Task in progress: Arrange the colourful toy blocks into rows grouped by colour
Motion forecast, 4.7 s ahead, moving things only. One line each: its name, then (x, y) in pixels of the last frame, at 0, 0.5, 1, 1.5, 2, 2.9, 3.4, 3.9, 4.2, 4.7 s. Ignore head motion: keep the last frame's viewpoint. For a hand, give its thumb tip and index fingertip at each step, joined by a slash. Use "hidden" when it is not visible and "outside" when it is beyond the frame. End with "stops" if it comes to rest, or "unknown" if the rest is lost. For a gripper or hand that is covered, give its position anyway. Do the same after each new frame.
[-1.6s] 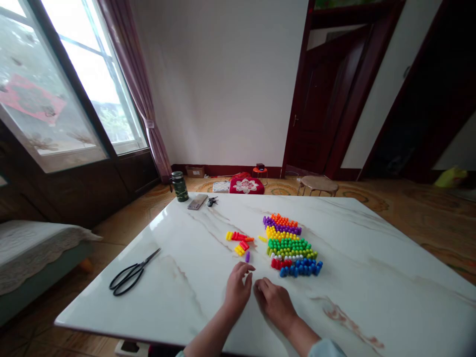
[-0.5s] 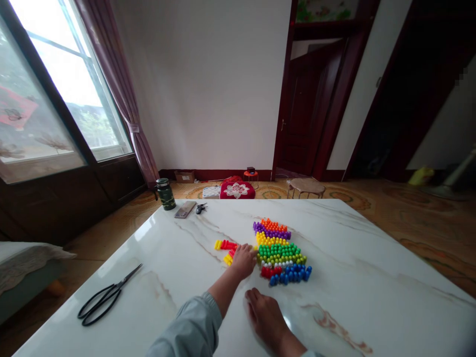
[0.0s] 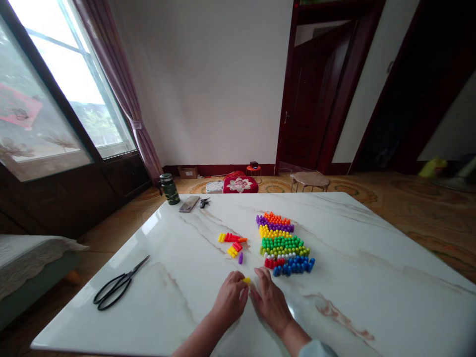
yellow toy block: (247, 281) (251, 285) (248, 289) (260, 286) (300, 225) (290, 233) hidden hidden hidden hidden
yellow toy block: (233, 252) (238, 269) (244, 290) (242, 259) (242, 258) (243, 258) (240, 260) (238, 262) (245, 271) (254, 281)
left hand: (246, 287)/(252, 292) (235, 268)/(243, 253) (239, 293)/(252, 286) (243, 267)/(251, 263) (242, 269)/(250, 263) (243, 268)/(250, 264) (242, 267)/(251, 266) (239, 267)/(241, 256) (245, 272)/(248, 273) (246, 278)/(249, 268)
right hand: (255, 286)/(253, 274) (258, 290)/(254, 290) (254, 290)/(249, 291) (261, 286)/(258, 286) (300, 226)/(298, 225) (291, 232)/(288, 231) (265, 263)/(261, 259) (256, 283)/(252, 277) (255, 284)/(255, 268) (256, 280)/(256, 279)

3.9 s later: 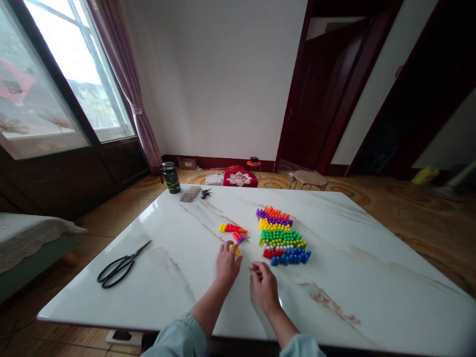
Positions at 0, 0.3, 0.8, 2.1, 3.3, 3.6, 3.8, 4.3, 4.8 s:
yellow toy block: (238, 251) (245, 260) (254, 269) hidden hidden hidden hidden hidden hidden
yellow toy block: (223, 228) (223, 228) (223, 228) (223, 228) (212, 239) (239, 267) (264, 269) (270, 272) (303, 222)
left hand: (238, 256)/(241, 245) (244, 261)/(247, 262) (245, 266)/(248, 258) (246, 270)/(248, 254) (243, 270)/(243, 258) unknown
right hand: (255, 271)/(251, 266) (254, 272)/(254, 257) (255, 268)/(255, 267) (296, 228)/(289, 226) (211, 246)/(209, 238) (247, 259)/(238, 263) (264, 268)/(263, 273) (270, 270)/(269, 270) (304, 224)/(304, 223)

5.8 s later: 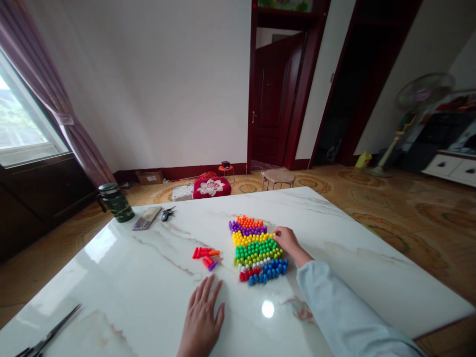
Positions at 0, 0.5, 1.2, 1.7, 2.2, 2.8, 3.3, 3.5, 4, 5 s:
orange toy block: (215, 253) (215, 253) (215, 253) (220, 274) (227, 303) (241, 299) (243, 299) (243, 301) (261, 213) (256, 219)
purple toy block: (213, 265) (213, 265) (213, 265) (214, 263) (214, 280) (214, 308) stops
red toy block: (205, 252) (205, 252) (205, 252) hidden hidden (220, 295) (215, 297) stops
red toy block: (207, 261) (207, 261) (207, 261) (215, 256) hidden hidden (203, 314) stops
left hand: (217, 303)/(221, 282) (217, 303)/(221, 281) (216, 299)/(220, 283) (221, 265)/(217, 251) (223, 303)/(226, 298) (223, 305)/(222, 286) (219, 318)/(205, 280) (219, 316)/(212, 281) (218, 315)/(214, 282) unknown
right hand: (276, 237)/(272, 236) (277, 238)/(272, 234) (240, 326)/(231, 327) (239, 329)/(231, 325) (236, 322)/(230, 301) (241, 303)/(239, 298) (246, 302)/(244, 291) (249, 303)/(245, 294) (264, 214)/(262, 213) (258, 218)/(257, 216)

